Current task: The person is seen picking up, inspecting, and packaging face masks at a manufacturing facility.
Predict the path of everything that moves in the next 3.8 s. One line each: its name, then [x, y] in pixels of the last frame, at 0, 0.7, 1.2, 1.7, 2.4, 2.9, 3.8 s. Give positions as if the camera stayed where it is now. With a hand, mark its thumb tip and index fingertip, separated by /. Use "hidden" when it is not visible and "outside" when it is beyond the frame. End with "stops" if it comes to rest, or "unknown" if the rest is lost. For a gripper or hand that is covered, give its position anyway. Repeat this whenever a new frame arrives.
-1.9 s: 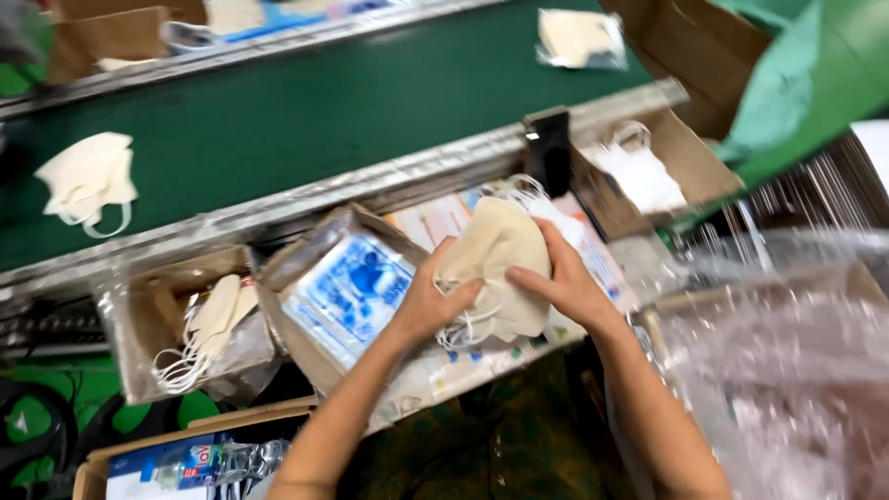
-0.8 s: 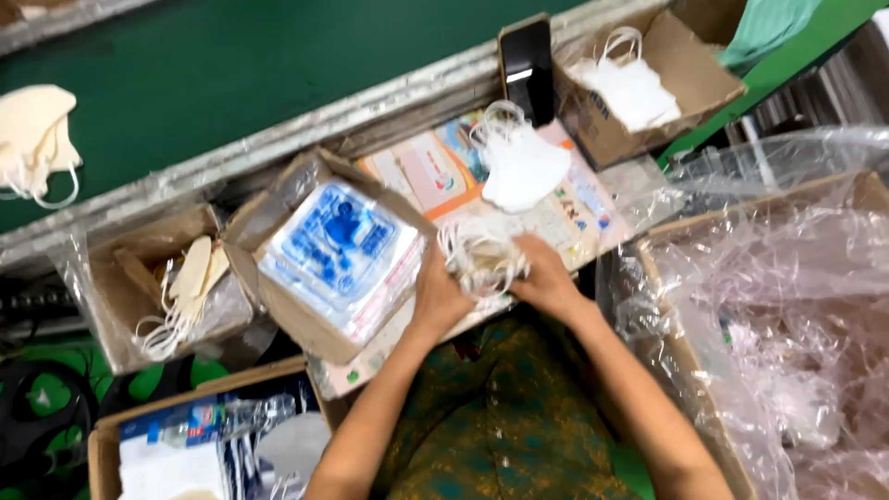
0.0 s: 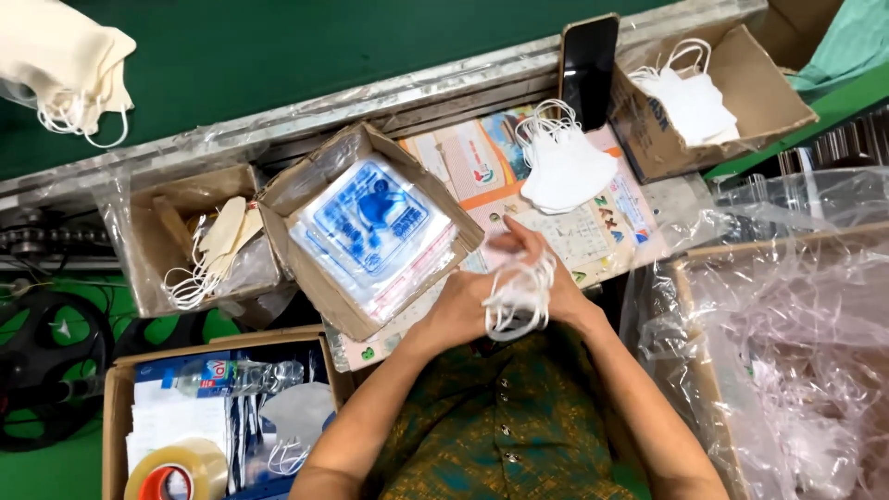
stack of cream face masks: [518, 294] [534, 248] [519, 236] [535, 251] [535, 264] [551, 314] [542, 293]
clear plastic bag: [372, 225] [369, 211] [398, 208] [534, 254] [535, 264] [550, 307] [539, 288]
left hand: [520, 310]/[531, 272] [394, 206]/[395, 208] [446, 234]/[446, 226] [536, 278]/[539, 228] [543, 293]/[552, 257] [542, 293]/[544, 226] [531, 273]/[521, 204]
right hand: [498, 295]/[507, 219] [521, 273]/[533, 239] [505, 257]/[512, 233] [565, 258]/[562, 243] [551, 295]/[550, 278] [616, 248]/[623, 238] [840, 285]/[851, 273]

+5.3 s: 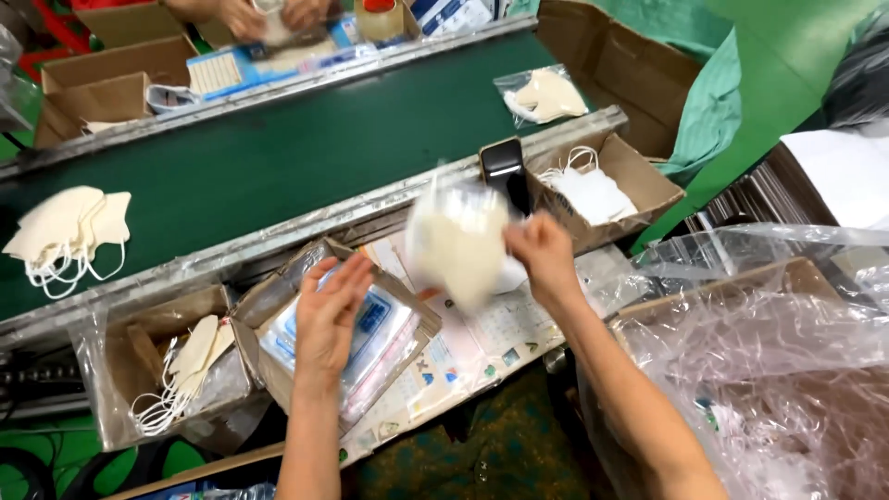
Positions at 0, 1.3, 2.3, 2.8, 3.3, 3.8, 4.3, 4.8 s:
stack of cream face masks: [460, 247] hidden hidden [481, 79] stops
clear plastic bag: [460, 236] hidden hidden [482, 83] stops
stack of cream face masks: [69, 229] [69, 229] [69, 229] [139, 172] [272, 197] [464, 377] [467, 334] [458, 352]
left hand: [362, 288]/[345, 261] [475, 333]/[480, 300] [350, 261]/[351, 258] [234, 185]/[147, 147] [287, 227]/[291, 205] [373, 349]/[398, 304] [481, 398]/[448, 323] [472, 391]/[438, 328]
right hand: [505, 235]/[527, 240] [560, 323]/[557, 308] [484, 344]/[490, 351] [453, 346]/[467, 356] [465, 315]/[460, 312] [500, 344]/[486, 302] [495, 327]/[504, 303] [469, 382]/[474, 333]

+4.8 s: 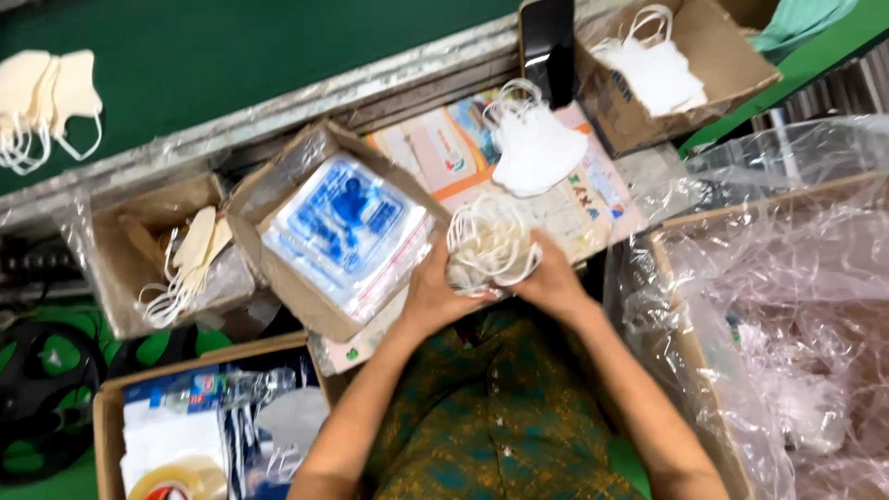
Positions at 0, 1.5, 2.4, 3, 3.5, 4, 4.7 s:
stack of cream face masks: [490, 250] [511, 236] [472, 266] [505, 272] [512, 290] [530, 309] [515, 281]
clear plastic bag: [344, 225] [347, 208] [475, 258] [507, 266] [512, 280] [526, 299] [512, 276]
left hand: [497, 291]/[466, 223] [392, 215]/[389, 212] [465, 249]/[445, 183] [514, 306]/[515, 230] [514, 283]/[523, 245] [516, 276]/[518, 218] [498, 261]/[481, 195]
right hand: [494, 282]/[503, 232] [505, 262]/[511, 243] [484, 259]/[486, 232] [523, 284]/[538, 272] [540, 285]/[537, 262] [572, 241]/[578, 229] [862, 265]/[881, 262]

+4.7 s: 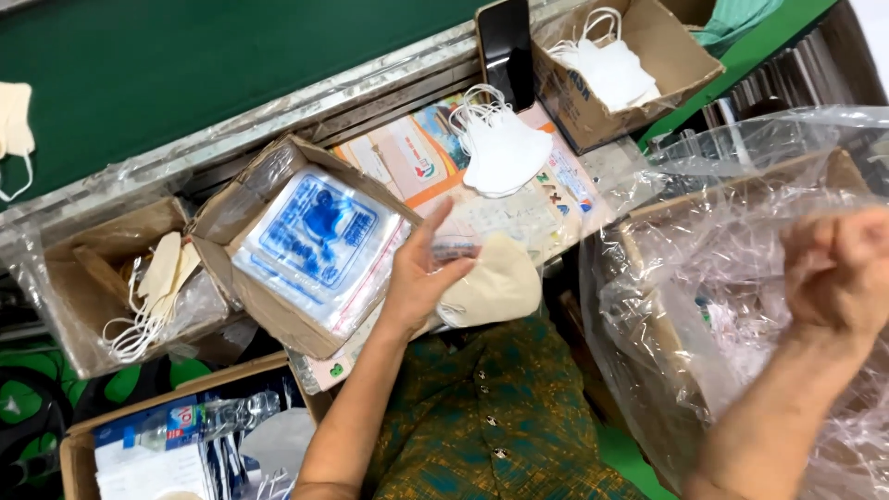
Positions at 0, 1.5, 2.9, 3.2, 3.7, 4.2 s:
stack of cream face masks: [490, 283] [564, 316] [525, 315] [532, 341] [508, 277] outside
clear plastic bag: [488, 279] [561, 309] [522, 308] [530, 333] [506, 269] outside
stack of cream face masks: [13, 122] [13, 122] [13, 122] [13, 122] [13, 122] [65, 67]
left hand: [473, 267]/[452, 203] [551, 284]/[542, 215] [477, 262]/[499, 235] [466, 274]/[482, 271] [449, 236]/[429, 227] [182, 86]/[76, 25]
right hand: [807, 242]/[824, 238] [711, 270]/[720, 266] [588, 267]/[568, 245] [608, 294]/[587, 295] [537, 239]/[577, 237] [482, 106]/[492, 53]

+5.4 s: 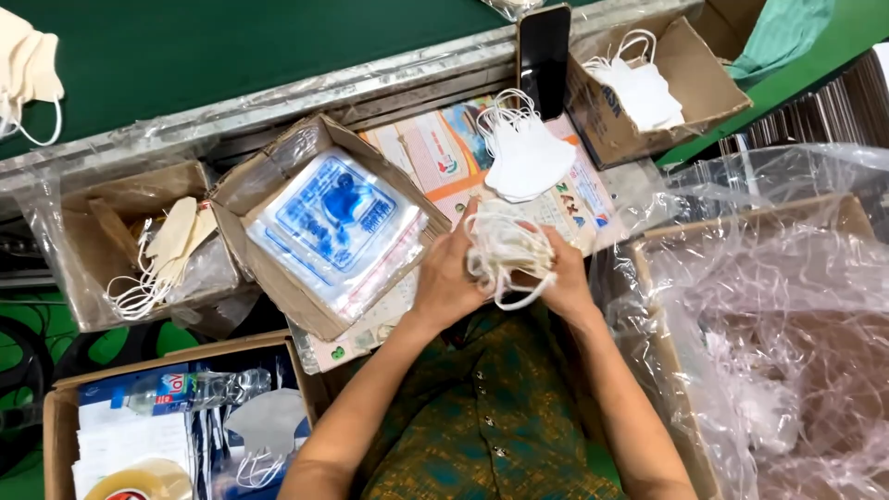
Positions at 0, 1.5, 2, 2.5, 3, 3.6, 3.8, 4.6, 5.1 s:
stack of cream face masks: [508, 254] [521, 268] [539, 269] [496, 255] [478, 275] [510, 269] [510, 294] [527, 322] [531, 324]
clear plastic bag: [338, 219] [334, 217] [332, 210] [366, 228] [474, 274] [505, 265] [508, 285] [521, 310] [525, 313]
left hand: [514, 278]/[467, 200] [383, 225]/[380, 226] [374, 213]/[373, 216] [439, 231]/[434, 226] [472, 254]/[474, 224] [512, 300]/[511, 240] [524, 301]/[530, 264] [517, 292]/[522, 233] [529, 307]/[542, 248]
right hand: [505, 279]/[514, 234] [507, 284]/[516, 262] [522, 286]/[533, 261] [484, 269]/[492, 240] [495, 256]/[494, 229] [530, 284]/[532, 261] [530, 297]/[529, 279] [588, 257]/[590, 242] [616, 252]/[626, 250]

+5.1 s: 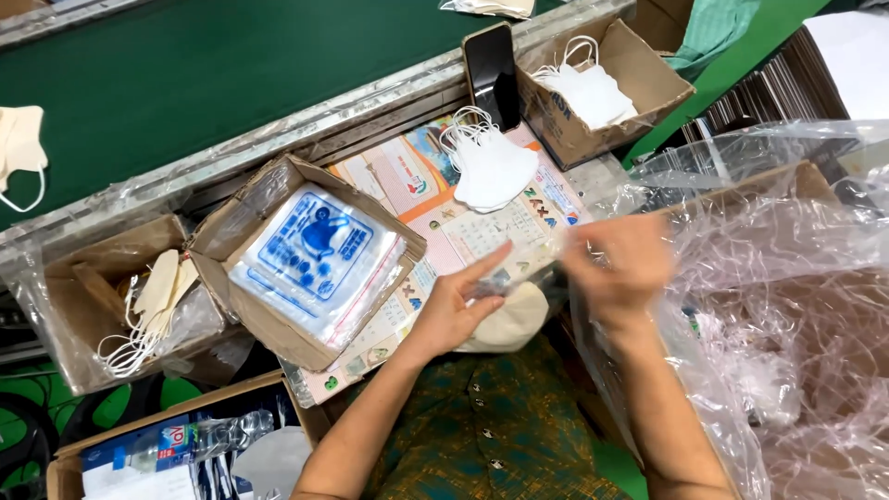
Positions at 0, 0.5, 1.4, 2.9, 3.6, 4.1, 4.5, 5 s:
stack of cream face masks: [503, 319] [510, 305] [535, 338] outside outside outside outside hidden
clear plastic bag: [500, 311] [507, 300] [533, 329] outside outside outside outside hidden
stack of cream face masks: [19, 142] [19, 142] [19, 142] [19, 142] [190, 72] [443, 226] [555, 177] [477, 261]
left hand: [503, 305]/[507, 246] [501, 285]/[488, 224] [444, 270]/[453, 280] [221, 113]/[182, 70] [196, 78]/[187, 58] [425, 220]/[417, 192] [426, 252]/[423, 219] [466, 292]/[452, 256]
right hand: [573, 239]/[580, 235] [773, 295]/[782, 281] [610, 282]/[607, 289] [469, 234]/[460, 239] [464, 222]/[454, 229] [451, 214]/[451, 180] [546, 188]/[553, 168] [504, 265]/[534, 201]

